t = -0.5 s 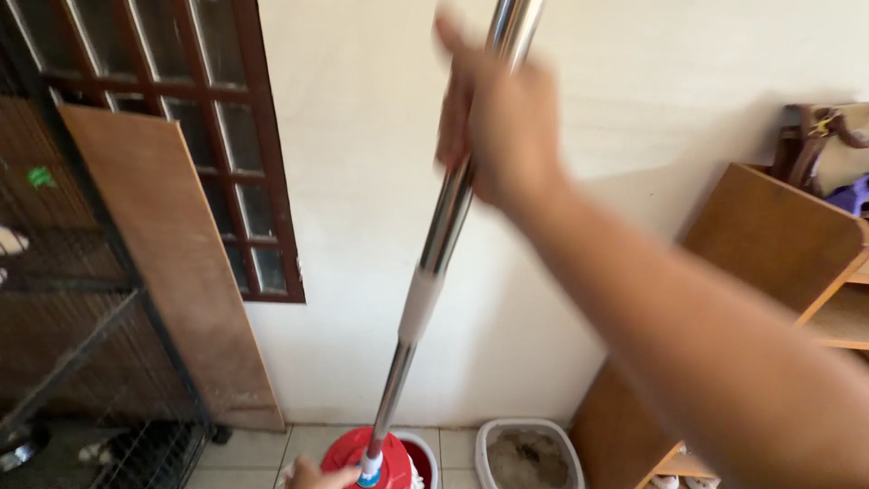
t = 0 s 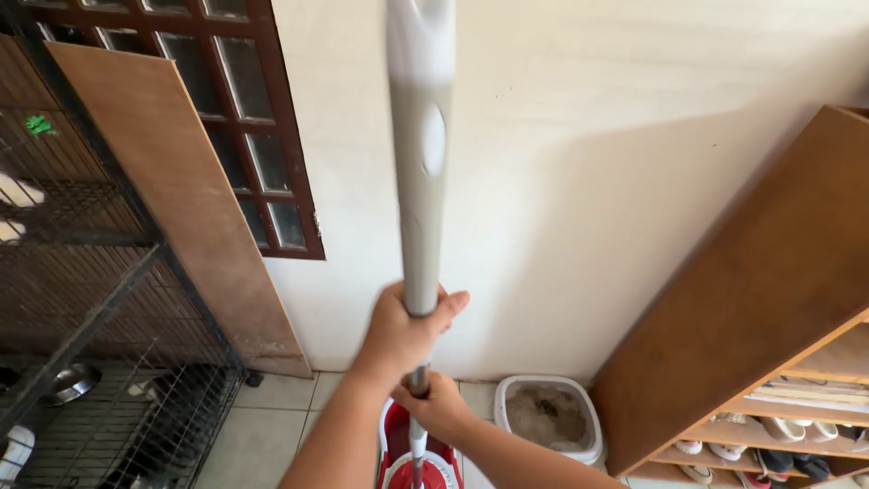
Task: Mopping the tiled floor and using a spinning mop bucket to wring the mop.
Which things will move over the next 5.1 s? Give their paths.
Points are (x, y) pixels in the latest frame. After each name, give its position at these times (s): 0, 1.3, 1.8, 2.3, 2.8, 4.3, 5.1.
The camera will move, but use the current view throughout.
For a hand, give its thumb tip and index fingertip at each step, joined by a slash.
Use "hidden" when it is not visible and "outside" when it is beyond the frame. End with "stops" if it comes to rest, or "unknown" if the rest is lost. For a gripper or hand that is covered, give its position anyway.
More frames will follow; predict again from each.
spin mop with metal handle and red head: (420, 292) (434, 422) (448, 341) (420, 412) (427, 450) (438, 406) (440, 396)
left hand: (463, 312)/(451, 309) (465, 323)/(454, 347) (500, 145)/(478, 196) (435, 309)/(434, 326) (436, 319)/(434, 341) (458, 265)/(451, 289) (471, 235)/(460, 267)
right hand: (398, 386)/(403, 393) (411, 384)/(413, 370) (420, 247)/(444, 218) (408, 366)/(413, 354) (417, 379)/(422, 370) (431, 328)/(441, 318) (425, 317)/(441, 301)

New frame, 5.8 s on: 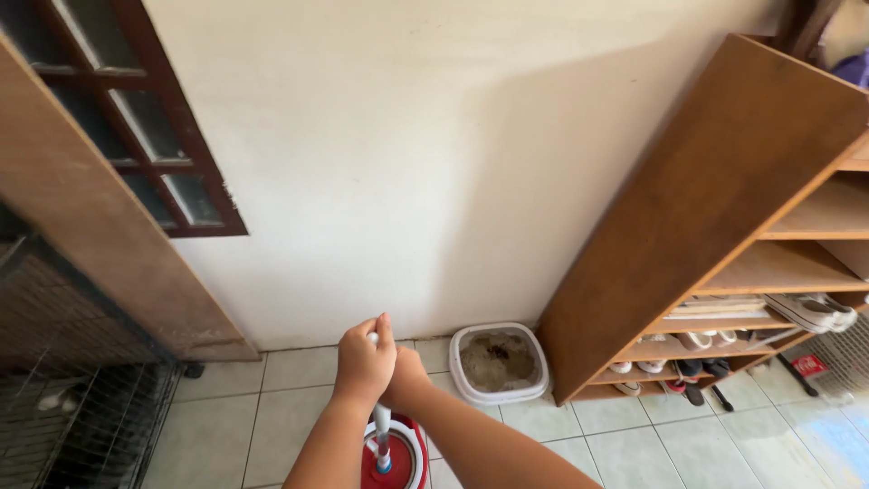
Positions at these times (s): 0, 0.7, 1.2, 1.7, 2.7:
spin mop with metal handle and red head: (382, 421) (369, 397) (369, 394) (373, 402) (374, 413)
left hand: (386, 313)/(385, 334) (360, 285)/(367, 310) (360, 285)/(368, 310) (369, 291)/(377, 313) (383, 316)/(383, 341)
right hand: (371, 377)/(375, 369) (358, 349)/(360, 341) (360, 352)/(362, 342) (367, 357)/(370, 349) (377, 373)/(383, 363)

